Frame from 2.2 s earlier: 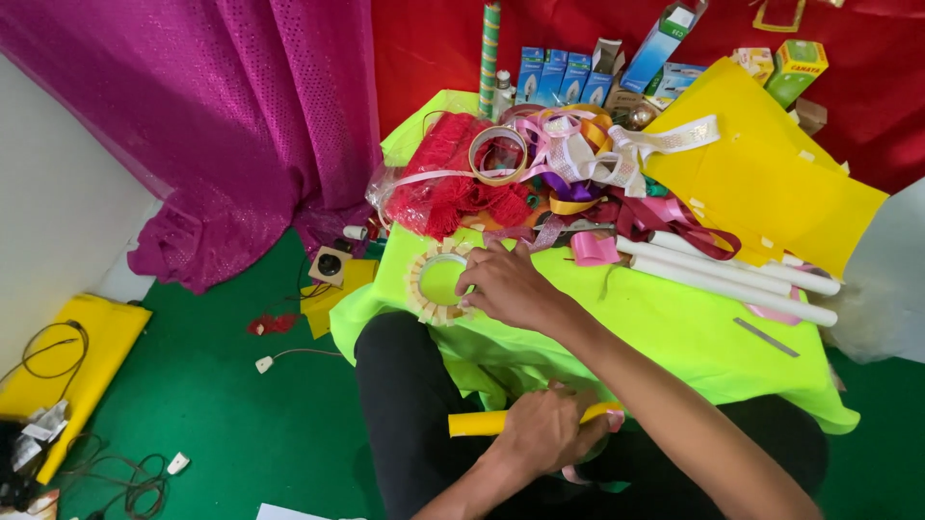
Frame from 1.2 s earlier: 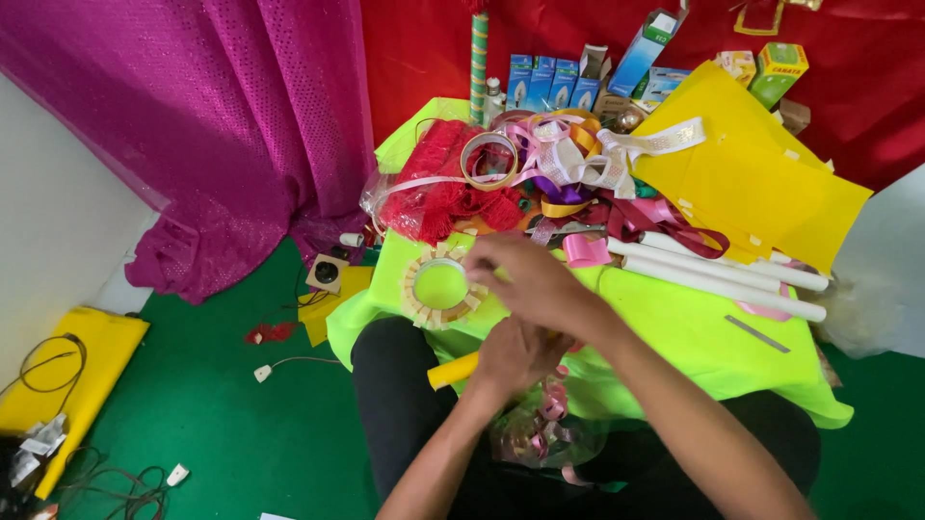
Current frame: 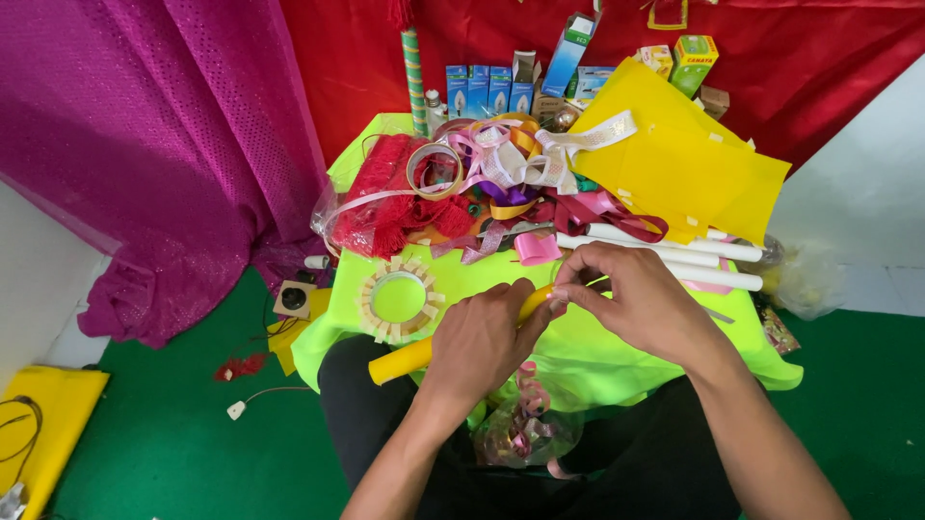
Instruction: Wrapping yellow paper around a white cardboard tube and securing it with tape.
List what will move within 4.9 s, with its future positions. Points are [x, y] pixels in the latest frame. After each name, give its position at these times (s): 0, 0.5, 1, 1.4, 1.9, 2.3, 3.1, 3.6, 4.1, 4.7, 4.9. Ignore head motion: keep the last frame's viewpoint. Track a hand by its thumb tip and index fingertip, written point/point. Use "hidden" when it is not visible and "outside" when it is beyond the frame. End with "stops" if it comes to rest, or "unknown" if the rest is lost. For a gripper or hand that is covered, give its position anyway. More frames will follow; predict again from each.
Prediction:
yellow paper-wrapped tube: [465, 335] [464, 326] [465, 316] [469, 310] [476, 304] [481, 301] [483, 307] [489, 312] [489, 320] [507, 328] [532, 315]
curly pink ribbon: [530, 384] [530, 378] [537, 366] [535, 364] [537, 364] [539, 365] [545, 370] [548, 369] [549, 372] [567, 362] [593, 372]
small piece of masking tape: [561, 292] [556, 288] [556, 280] [557, 276] [568, 269] [569, 270] [570, 271] [571, 274] [571, 277] [571, 280] hidden
left hand: [550, 306]/[523, 318] [546, 305]/[520, 313] [554, 294]/[523, 302] [554, 288]/[525, 287] [564, 284]/[537, 279] [569, 277]/[546, 268] [563, 285]/[540, 272] [571, 289]/[548, 282] [580, 293]/[554, 288] [572, 301]/[561, 314] [566, 301]/[557, 335]
right hand: [566, 294]/[564, 292] [561, 294]/[561, 285] [564, 288]/[575, 257] [568, 267]/[576, 256] [571, 270]/[565, 283] [568, 249]/[572, 281] [582, 254]/[580, 292] [581, 265]/[579, 295] [572, 266]/[584, 299] [573, 310]/[585, 272] [576, 312]/[588, 277]

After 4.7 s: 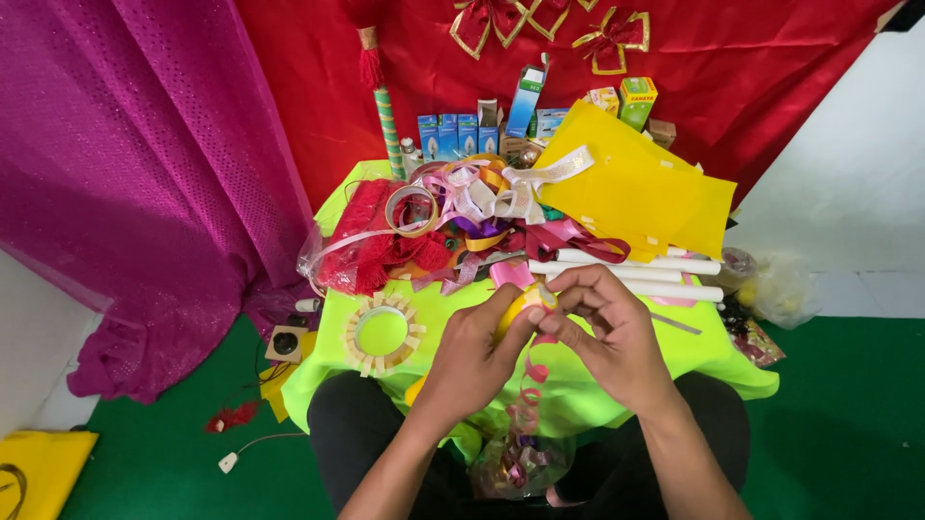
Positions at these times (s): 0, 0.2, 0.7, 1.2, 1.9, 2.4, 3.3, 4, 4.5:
yellow paper-wrapped tube: [480, 344] [501, 329] [507, 352] [508, 371] [503, 400] [506, 380] [515, 397] [510, 398] [507, 392]
curly pink ribbon: [536, 371] [558, 377] [545, 372] [549, 373] [578, 406] [563, 368] [568, 378] [553, 386] [551, 383]
left hand: [534, 314]/[527, 327] [529, 314]/[524, 346] [536, 324]/[551, 351] [526, 319]/[546, 354] [509, 332]/[540, 374] [533, 382]/[517, 335] [496, 362]/[522, 337] [504, 377]/[523, 325] [498, 365]/[508, 326]
right hand: [539, 323]/[548, 288] [539, 324]/[548, 292] [549, 342]/[558, 317] [542, 348]/[549, 313] [541, 368]/[523, 332] [532, 373]/[536, 331] [527, 382]/[543, 357] [518, 392]/[533, 378] [523, 393]/[532, 382]

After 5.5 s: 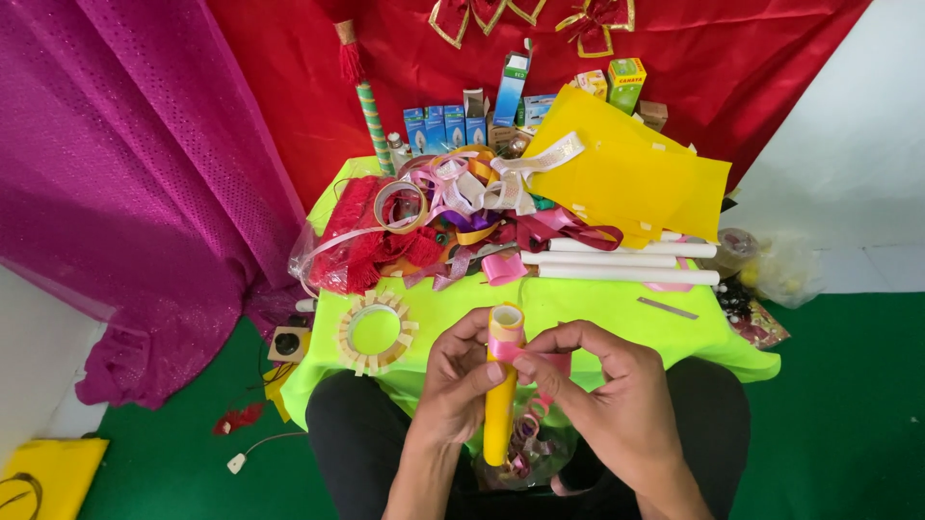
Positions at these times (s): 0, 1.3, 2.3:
yellow paper-wrapped tube: [500, 390] [492, 386] [479, 348]
curly pink ribbon: [546, 367] [541, 364] [532, 342]
left hand: [505, 371]/[506, 317] [512, 366]/[505, 316] [520, 356]/[515, 312]
right hand: [525, 375]/[529, 360] [533, 371]/[534, 356] [574, 312]/[559, 294]

